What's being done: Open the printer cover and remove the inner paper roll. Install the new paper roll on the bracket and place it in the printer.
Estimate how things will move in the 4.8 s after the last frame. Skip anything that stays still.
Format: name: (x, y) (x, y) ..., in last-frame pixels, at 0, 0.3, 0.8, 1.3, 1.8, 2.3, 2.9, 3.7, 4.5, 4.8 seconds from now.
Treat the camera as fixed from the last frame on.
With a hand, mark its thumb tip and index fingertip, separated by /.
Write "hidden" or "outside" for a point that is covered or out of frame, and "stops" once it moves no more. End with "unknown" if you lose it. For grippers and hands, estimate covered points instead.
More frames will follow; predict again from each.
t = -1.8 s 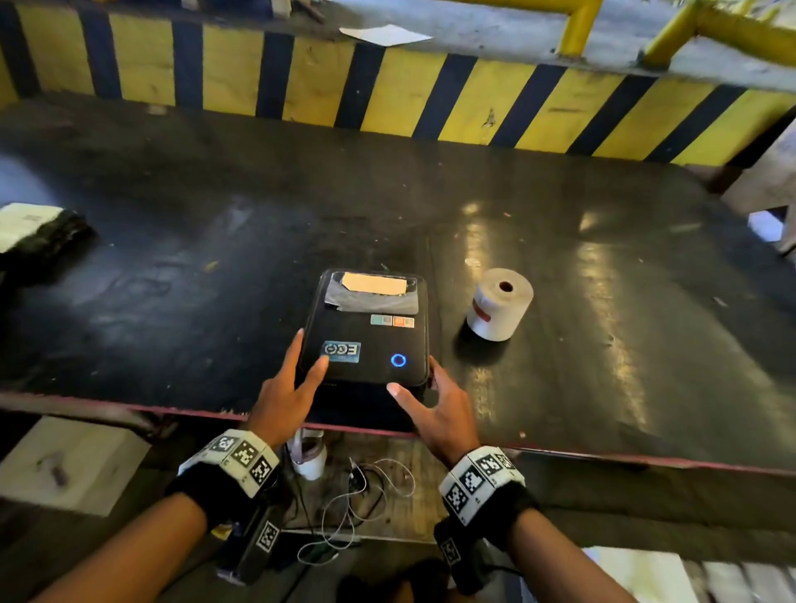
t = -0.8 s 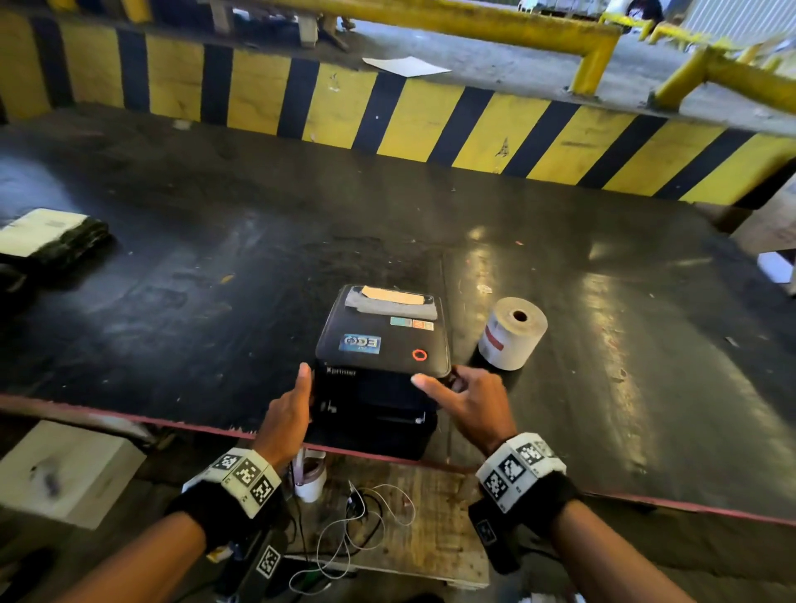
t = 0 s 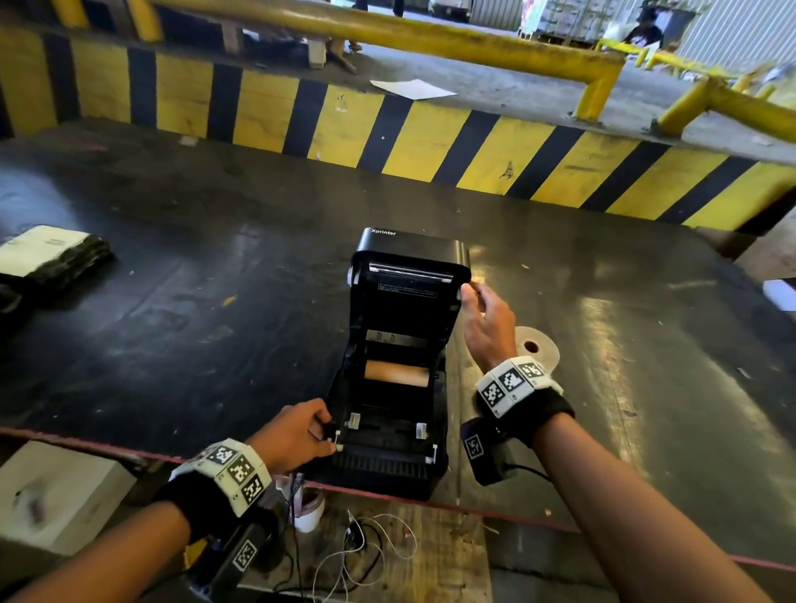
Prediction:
white paper roll: (536, 349) (536, 349) (536, 349) (536, 349) (536, 349) (536, 349) (536, 349) (526, 359) (577, 335) (592, 331)
empty brown cardboard core: (397, 373) (397, 373) (397, 365) (511, 376) (578, 441) (570, 439) (531, 434) stops
black roll spindle bracket: (434, 375) (434, 375) (430, 368) (551, 384) (618, 435) (591, 436) (552, 443) hidden (619, 444) (619, 444)
black spindle end disc: hidden hidden (366, 359) (473, 363) (518, 415) hidden hidden hidden hidden hidden
red tape strip: (505, 372) (505, 372) (505, 372) (505, 372) (505, 372) (505, 372) (505, 372) (513, 373) (593, 317) (623, 325)
left hand: (335, 449)/(329, 427) (352, 380)/(346, 361) (367, 358)/(367, 353) (477, 358)/(473, 368) (509, 421)/(501, 398) (566, 448)/(563, 441) (516, 439)/(507, 430) (504, 384)/(508, 382) (565, 311)/(556, 329) (595, 308)/(570, 318)
right hand: (465, 284)/(462, 284) (448, 322)/(454, 313) (420, 371)/(432, 338) (539, 381)/(539, 354) (608, 438)/(602, 412) (587, 434)/(575, 426) (559, 444)/(556, 438) (525, 379)/(525, 351) (622, 338)/(599, 335) (632, 324)/(629, 304)

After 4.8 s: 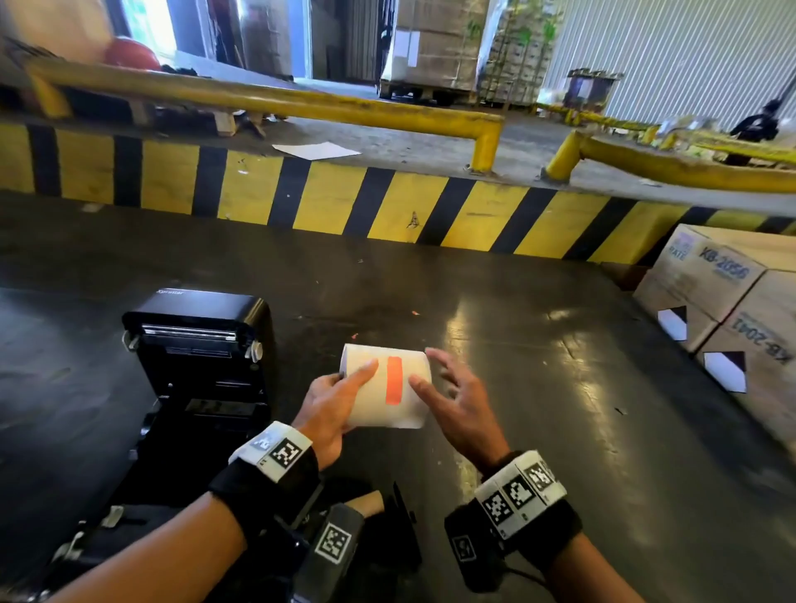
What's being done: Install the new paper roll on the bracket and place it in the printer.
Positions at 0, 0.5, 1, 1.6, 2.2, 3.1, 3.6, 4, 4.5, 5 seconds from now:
white paper roll: (386, 387) (387, 386) (357, 408) (339, 460) (311, 461) (325, 389) (355, 382) (375, 383) (387, 403) (430, 436)
black roll spindle bracket: (403, 516) (403, 516) (403, 516) (403, 516) (371, 530) (419, 388) (408, 388) (427, 388) (432, 391) (389, 422)
black spindle end disc: hidden hidden hidden hidden hidden (336, 496) (336, 496) (336, 496) (340, 480) (343, 466)
red tape strip: (394, 379) (401, 386) (434, 456) hidden hidden (437, 532) stops
left hand: (375, 362)/(370, 373) (383, 361)/(375, 368) (353, 379)/(340, 393) (329, 430)/(323, 449) (293, 428)/(281, 448) (299, 357)/(291, 371) (333, 348)/(327, 360) (352, 347)/(347, 363) (368, 362)/(366, 390) (327, 496)/(337, 467)
right hand: (411, 377)/(420, 354) (402, 369)/(403, 371) (433, 447)/(436, 449) (429, 514)/(429, 507) (388, 511)/(406, 506) (441, 385)/(456, 383) (410, 380)/(404, 370) (429, 344)/(396, 347) (410, 377)/(410, 364) (452, 408)/(441, 413)

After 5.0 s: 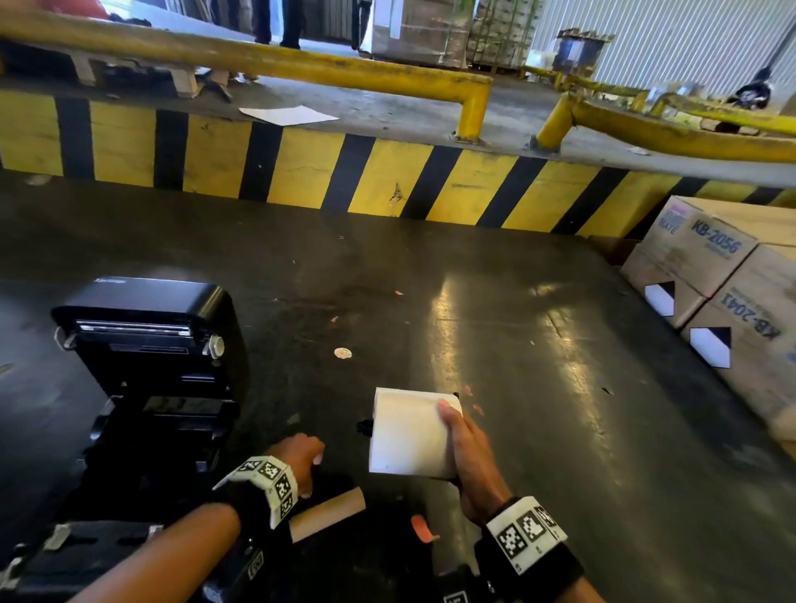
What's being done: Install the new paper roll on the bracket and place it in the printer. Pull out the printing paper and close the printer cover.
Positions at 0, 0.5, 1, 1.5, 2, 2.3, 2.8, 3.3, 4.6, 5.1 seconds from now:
white paper roll: (413, 433) (409, 424) (360, 412) (307, 405) (186, 421) (92, 441) (89, 456) (112, 458) (125, 460) (135, 458)
black spindle end disc: (320, 468) (324, 454) (294, 414) (229, 424) hidden hidden hidden hidden hidden hidden
left hand: (305, 495)/(316, 463) (309, 477)/(315, 457) (304, 431)/(307, 395) (232, 417)/(257, 391) (140, 398)/(154, 397) (57, 420)/(77, 416) (62, 443)/(82, 429) (89, 452)/(103, 439) (105, 457)/(77, 478) (103, 480)/(95, 459)
right hand: (437, 404)/(425, 408) (436, 395)/(424, 397) (386, 385)/(373, 386) (331, 384)/(346, 347) (206, 405)/(254, 350) (100, 418)/(168, 366) (66, 443)/(165, 406) (110, 443)/(163, 418) (151, 450)/(150, 445) (150, 474)/(175, 490)

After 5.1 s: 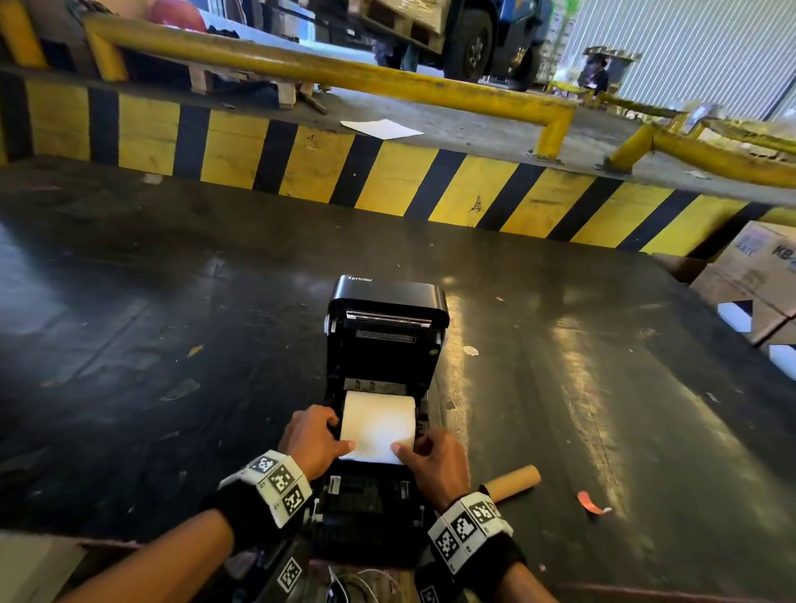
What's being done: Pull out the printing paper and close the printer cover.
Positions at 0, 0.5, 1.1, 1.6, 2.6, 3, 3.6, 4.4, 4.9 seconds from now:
left hand: (356, 442)/(338, 425) (345, 450)/(338, 435) (339, 462)/(338, 431) (337, 459)/(335, 429) (345, 457)/(337, 437) (346, 469)/(339, 432) (345, 468)/(337, 436) (343, 465)/(336, 437) (342, 458)/(335, 432)
right hand: (394, 439)/(416, 454) (400, 456)/(404, 462) (403, 472)/(412, 451) (404, 479)/(413, 448) (397, 474)/(413, 440) (396, 472)/(413, 434) (403, 471)/(414, 435) (399, 472)/(406, 456) (372, 514)/(385, 520)

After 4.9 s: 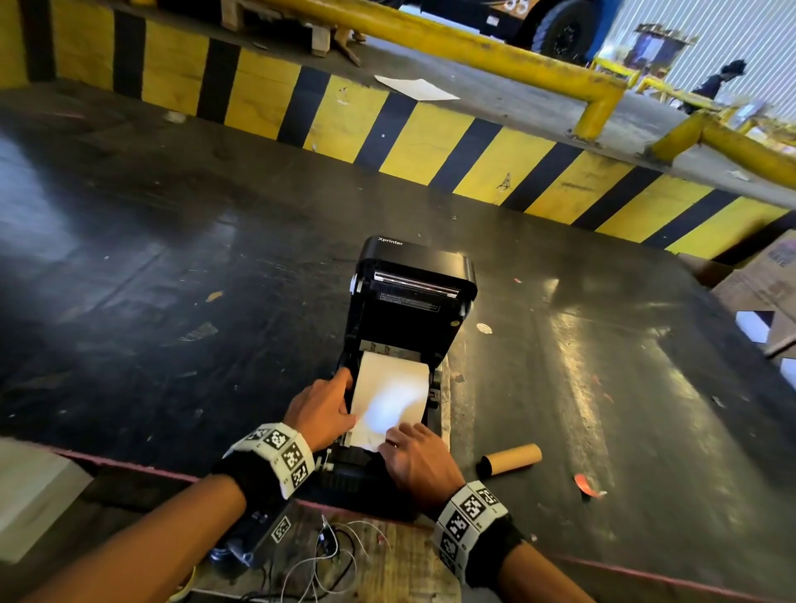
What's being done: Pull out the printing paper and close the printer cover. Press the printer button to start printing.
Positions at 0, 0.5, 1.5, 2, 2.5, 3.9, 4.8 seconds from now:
black label printer with hinged cover: (399, 348) (399, 348) (399, 348) (399, 348) (399, 348) (395, 376) (388, 416)
white paper roll: (391, 398) (391, 399) (393, 417) (392, 436) (390, 430) (397, 415) hidden
left hand: (356, 414)/(351, 389) (374, 484)/(365, 470) (342, 518)/(351, 513) (333, 580)/(342, 576) (322, 555)/(328, 525) (376, 351)/(364, 311) (304, 537)/(325, 441)
right hand: (381, 470)/(392, 477) (385, 467)/(391, 480) (388, 523)/(399, 524) (392, 571)/(381, 567) (382, 571)/(380, 572) (452, 371)/(468, 331) (418, 537)/(447, 445)

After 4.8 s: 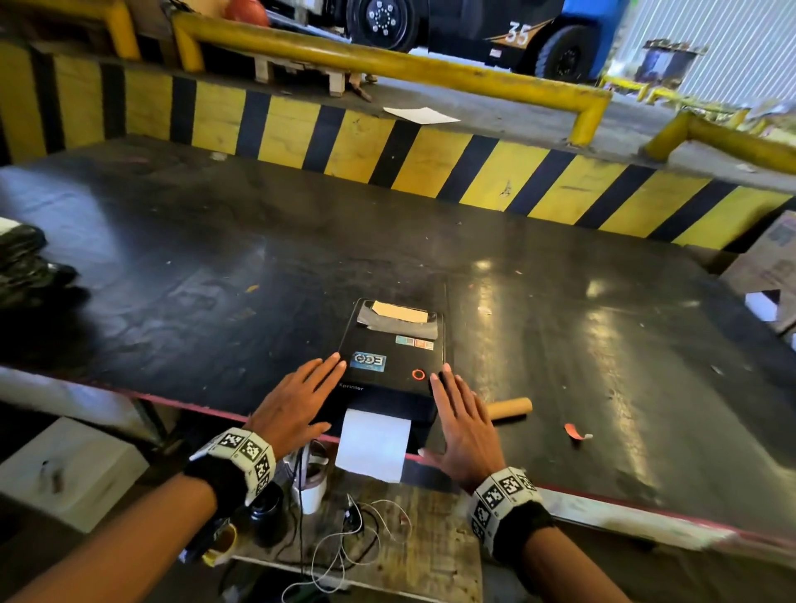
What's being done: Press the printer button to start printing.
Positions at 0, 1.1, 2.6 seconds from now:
left hand: (323, 446)/(338, 372) (330, 441)/(335, 374) (335, 432)/(337, 370)

